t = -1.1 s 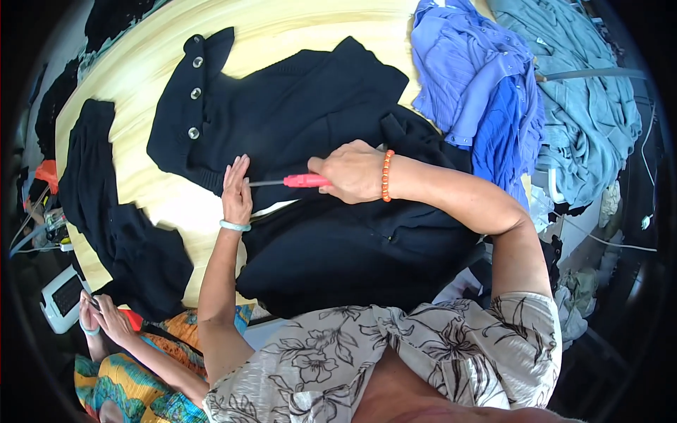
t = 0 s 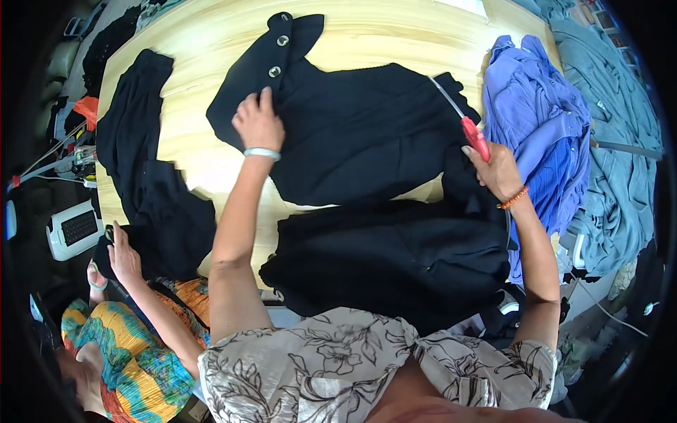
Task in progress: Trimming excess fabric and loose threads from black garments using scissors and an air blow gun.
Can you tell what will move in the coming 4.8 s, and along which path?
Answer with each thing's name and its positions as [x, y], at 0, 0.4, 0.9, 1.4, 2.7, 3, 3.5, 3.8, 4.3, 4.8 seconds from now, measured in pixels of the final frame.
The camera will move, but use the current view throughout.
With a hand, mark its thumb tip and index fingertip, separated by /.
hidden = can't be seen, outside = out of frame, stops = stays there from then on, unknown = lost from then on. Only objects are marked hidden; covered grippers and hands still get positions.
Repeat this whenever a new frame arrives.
red air blow gun: [473, 134] [450, 124] [425, 85] [344, 58] [392, 187] [421, 173] [433, 179] [442, 182] [455, 173] [482, 166]
black cardigan with metal buttons: [341, 127] [335, 125] [339, 127] [344, 136] [353, 115] stops
left hand: [281, 112]/[275, 84] [256, 111]/[258, 94] [366, 204]/[375, 202] [366, 262]/[374, 239] [324, 173]/[322, 168] [340, 163]/[339, 153] [362, 151]/[361, 145] [375, 138]/[379, 123] [395, 136]/[397, 126] [430, 126]/[429, 116]
right hand: [467, 150]/[478, 159] [447, 144]/[456, 151] [418, 113]/[434, 112] [348, 86]/[362, 76] [418, 195]/[414, 180] [439, 187]/[432, 171] [447, 197]/[449, 184] [452, 199]/[454, 188] [465, 191]/[466, 177] [488, 185]/[490, 173]

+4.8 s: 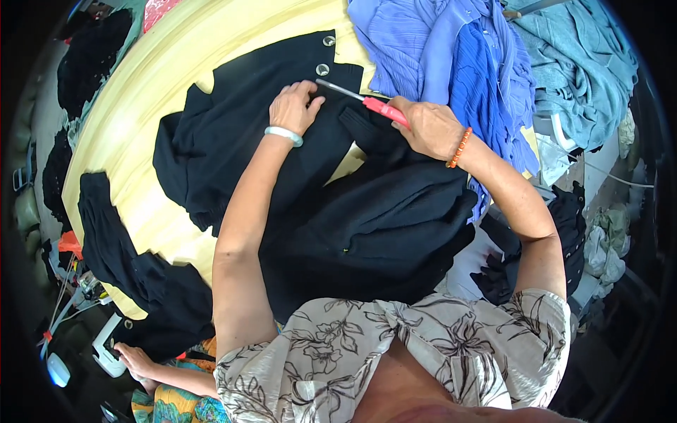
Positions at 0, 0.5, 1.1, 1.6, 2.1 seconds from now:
red air blow gun: [382, 108] [400, 98] [411, 100] [354, 161] [339, 177]
left hand: [318, 99]/[312, 91] [337, 65]/[330, 56] [350, 71]/[346, 56] [260, 213]/[249, 196] [242, 218]/[229, 215]
right hand: [399, 124]/[396, 110] [412, 117]/[415, 104] [416, 115]/[421, 103] [372, 168]/[355, 153] [358, 181]/[340, 168]

